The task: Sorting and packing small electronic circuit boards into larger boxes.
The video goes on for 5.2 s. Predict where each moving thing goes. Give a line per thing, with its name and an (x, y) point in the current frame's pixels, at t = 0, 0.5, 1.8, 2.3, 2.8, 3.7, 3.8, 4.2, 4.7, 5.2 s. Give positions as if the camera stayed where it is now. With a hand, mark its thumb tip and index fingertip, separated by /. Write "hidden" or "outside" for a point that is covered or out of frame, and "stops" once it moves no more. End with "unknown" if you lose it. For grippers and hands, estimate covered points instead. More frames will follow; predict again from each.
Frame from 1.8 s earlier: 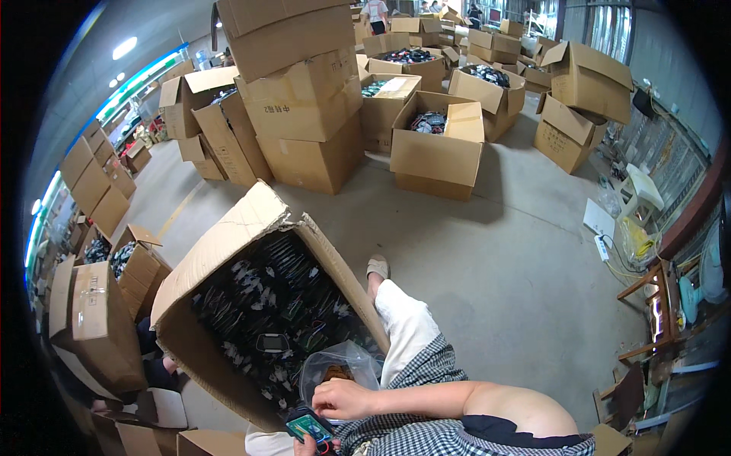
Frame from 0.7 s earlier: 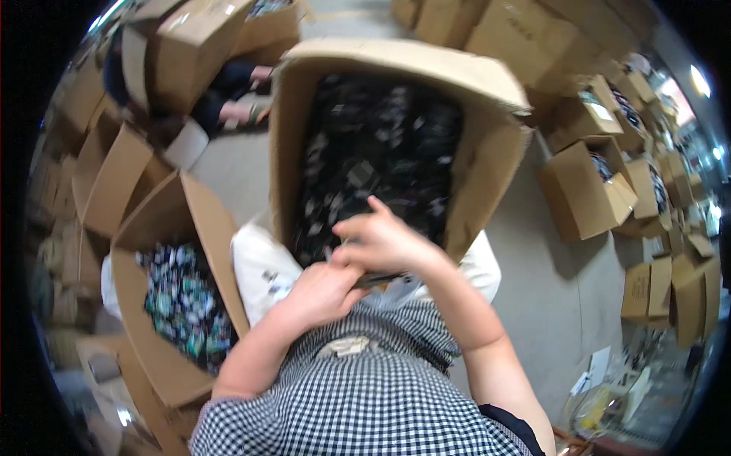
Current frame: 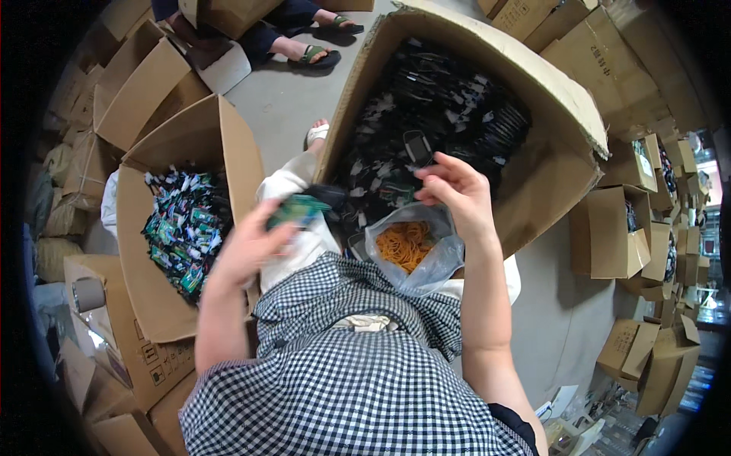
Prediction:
green circuit board modules with wires: hidden hidden (398, 251) (371, 226) (375, 271) (313, 219) (307, 237) (346, 209) (359, 243) (328, 227)
left hand: (290, 225)/(290, 216) (222, 249)/(218, 242) (383, 261)/(417, 229) (364, 224)/(370, 208) (367, 280)/(390, 277) (306, 233)/(309, 214) (309, 245)/(307, 226) (333, 233)/(335, 240) (356, 256)/(358, 245) (327, 231)/(341, 228)
right hand: (426, 187)/(426, 160) (427, 149)/(434, 125) (405, 243)/(391, 232) (384, 290)/(375, 262) (380, 270)/(376, 235) (416, 238)/(416, 237) (405, 241)/(405, 240) (412, 238)/(416, 235) (378, 251)/(384, 245) (393, 295)/(385, 295)

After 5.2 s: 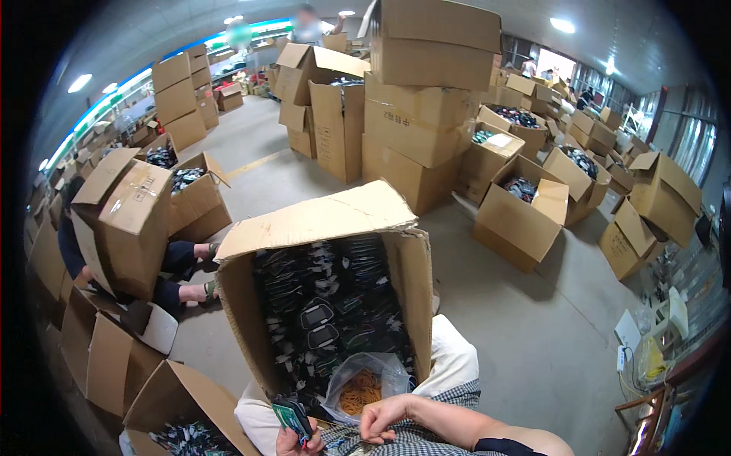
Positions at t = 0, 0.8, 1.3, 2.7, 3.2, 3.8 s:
green circuit board modules with wires: (292, 420) (309, 418) outside hidden hidden hidden
green circuit board modules with wires: hidden hidden hidden (322, 395) (313, 403) (336, 406)
left hand: (292, 423)/(302, 416) (307, 430)/(305, 417) outside (297, 392)/(301, 380) (288, 401)/(300, 370) (348, 419)/(331, 389)
right hand: (369, 434)/(365, 437) (341, 413)/(315, 380) (340, 335)/(342, 316) (332, 385)/(325, 361) (334, 394)/(320, 377) (338, 403)/(321, 380)

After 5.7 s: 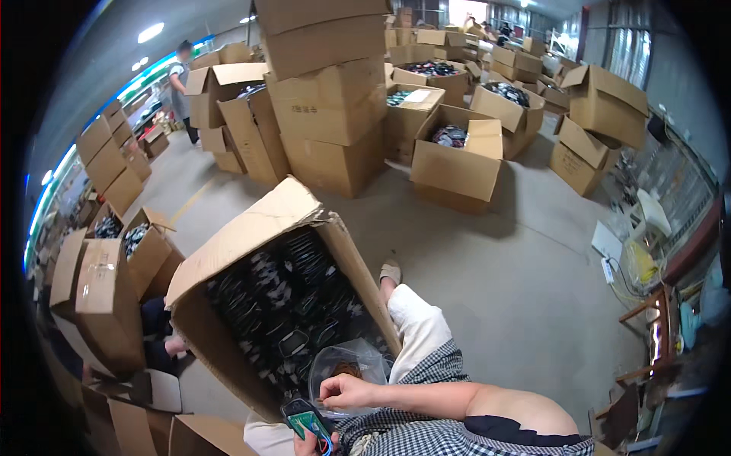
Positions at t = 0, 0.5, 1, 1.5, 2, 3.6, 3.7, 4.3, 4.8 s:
green circuit board modules with wires: (306, 423) (306, 416) (265, 421) (307, 408) (323, 437) hidden hidden hidden hidden
green circuit board modules with wires: hidden hidden hidden hidden hidden (263, 394) (260, 399) (296, 408) (295, 414)
left hand: (310, 428)/(310, 422) (307, 420)/(312, 416) (267, 432)/(279, 418) (336, 428)/(326, 403) (335, 448)/(330, 436) (279, 391)/(253, 387) (278, 396)/(247, 392) (320, 411)/(268, 396) (301, 426)/(295, 415)
right hand: (324, 405)/(324, 403) (319, 405)/(320, 404) (347, 424)/(346, 425) (308, 418)/(302, 405) (336, 434)/(311, 426) (279, 304)/(274, 292) (271, 308)/(265, 299) (297, 392)/(281, 388) (309, 378)/(303, 374)

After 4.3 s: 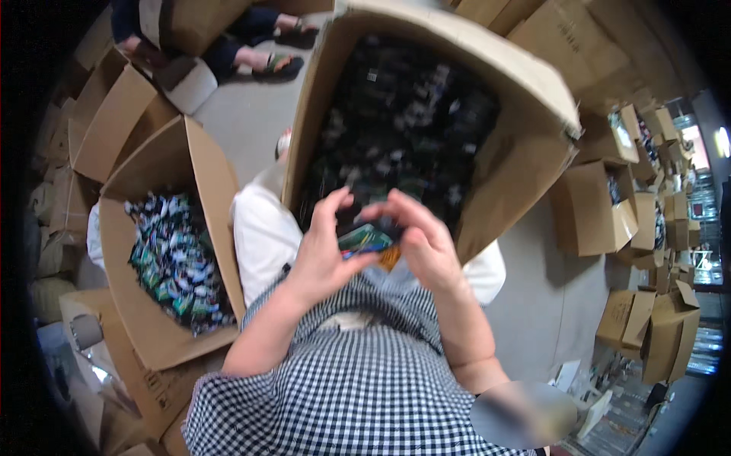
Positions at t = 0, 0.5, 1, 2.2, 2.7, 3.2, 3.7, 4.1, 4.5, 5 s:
green circuit board modules with wires: (365, 236) (339, 233) (307, 250) (341, 237) (327, 246) (154, 261) hidden hidden hidden hidden
display module with green circuit board: hidden hidden hidden hidden hidden hidden hidden (378, 170) (306, 240) (290, 218)
left hand: (373, 258)/(348, 194) (337, 252)/(332, 231) (304, 253)/(309, 242) (337, 252)/(334, 236) (319, 257)/(323, 245) (168, 268)/(149, 271) (209, 250)/(196, 235) (357, 223)/(343, 168) (289, 232)/(312, 220) (291, 226)/(301, 206)
right hand: (399, 230)/(380, 205) (387, 214)/(384, 203) (400, 234)/(402, 230) (386, 249)/(373, 189) (357, 267)/(350, 208) (399, 157)/(407, 138) (405, 147)/(396, 132) (405, 160)/(394, 156) (382, 181)/(388, 161) (382, 167)/(384, 151)

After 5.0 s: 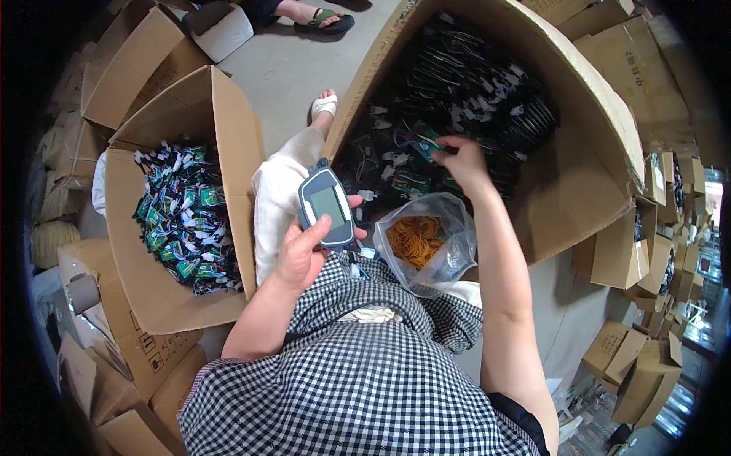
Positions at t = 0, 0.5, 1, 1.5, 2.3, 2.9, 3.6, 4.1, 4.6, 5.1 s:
display module with green circuit board: (327, 207) (368, 255) (394, 244) (318, 219) (406, 246) (372, 229) (401, 240) (387, 254) (170, 214) hidden
display module with green circuit board: (424, 145) (391, 248) (395, 242) (317, 220) (403, 244) (369, 226) (400, 241) (387, 254) (170, 214) hidden
left hand: (327, 218)/(340, 193) (372, 297)/(388, 211) (392, 268)/(394, 226) (310, 233)/(317, 223) (392, 254)/(401, 242) (358, 229)/(389, 242) (389, 260)/(390, 238) (379, 275)/(380, 250) (182, 220)/(166, 213) (357, 221)/(363, 194)
right hand: (433, 158)/(437, 140) (428, 269)/(401, 251) (411, 240)/(408, 200) (427, 236)/(424, 232) (432, 252)/(433, 248) (406, 253)/(402, 245) (456, 312)/(470, 229) (412, 301)/(436, 236) (464, 181)/(465, 169) (476, 150)/(477, 135)

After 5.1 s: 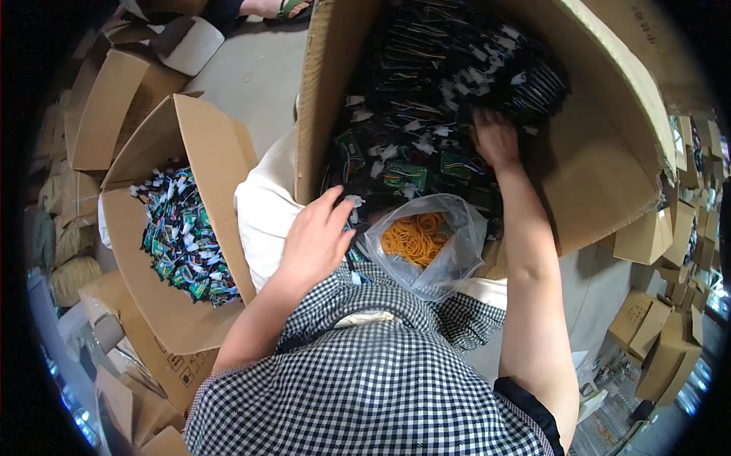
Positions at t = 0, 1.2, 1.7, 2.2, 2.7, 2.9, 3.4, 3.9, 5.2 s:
green circuit board modules with wires: hidden (449, 260) (377, 264) (312, 268) (343, 239) (390, 256) (377, 268) (395, 286) hidden
orange rubber band: hidden hidden hidden hidden (427, 237) (431, 258) (414, 262) (395, 267) hidden
left hand: (347, 232)/(348, 204) (400, 344)/(402, 330) (373, 288)/(374, 249) (312, 287)/(336, 246) (336, 257)/(356, 235) (378, 275)/(390, 246) (358, 283)/(385, 263) (390, 310)/(389, 286) (282, 240)/(278, 221)
right hand: (477, 127)/(476, 109) (501, 232)/(462, 213) (388, 269)/(407, 207) (428, 220)/(428, 214) (436, 235)/(439, 230) (438, 246)/(439, 247) (429, 318)/(424, 322) (384, 294)/(382, 232) (446, 116)/(444, 98)

